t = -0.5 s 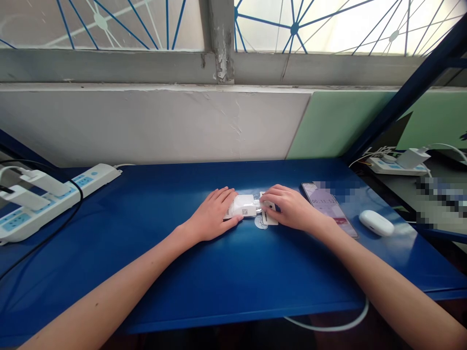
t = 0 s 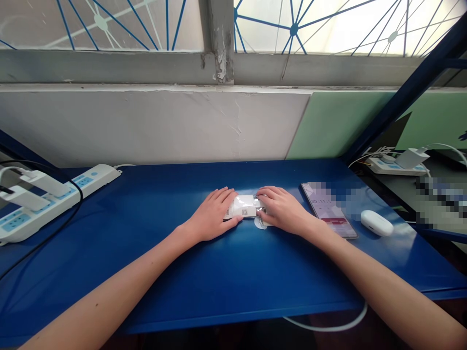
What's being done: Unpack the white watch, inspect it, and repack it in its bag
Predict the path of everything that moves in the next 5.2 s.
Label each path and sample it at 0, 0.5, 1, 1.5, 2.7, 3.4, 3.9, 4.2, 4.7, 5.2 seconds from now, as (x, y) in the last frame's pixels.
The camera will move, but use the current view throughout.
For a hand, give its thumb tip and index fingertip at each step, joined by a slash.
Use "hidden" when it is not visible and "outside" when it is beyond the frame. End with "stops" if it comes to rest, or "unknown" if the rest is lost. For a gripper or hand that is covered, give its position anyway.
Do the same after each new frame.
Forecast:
white wristwatch: (258, 204) (268, 205) (266, 203) (275, 197) (275, 184) (266, 186) (259, 182) (263, 184) (253, 189) (255, 187)
clear plastic bag with white label: (243, 206) (243, 206) (243, 206) (243, 205) (243, 208) (242, 208) (240, 208) (230, 204) stops
left hand: (242, 217)/(239, 196) (242, 217)/(239, 195) (242, 217)/(239, 196) (242, 216)/(238, 196) (241, 219)/(239, 199) (241, 219)/(239, 198) (249, 207)/(254, 201) (262, 194)/(271, 203) (258, 200)/(271, 209) (259, 202)/(274, 211)
right hand: (259, 211)/(256, 201) (270, 211)/(269, 204) (264, 211)/(262, 205) (274, 203)/(268, 196) (278, 183)/(271, 170) (261, 160)/(261, 167) (256, 177)/(247, 169) (259, 171)/(251, 160) (252, 177)/(241, 171) (256, 171)/(240, 171)

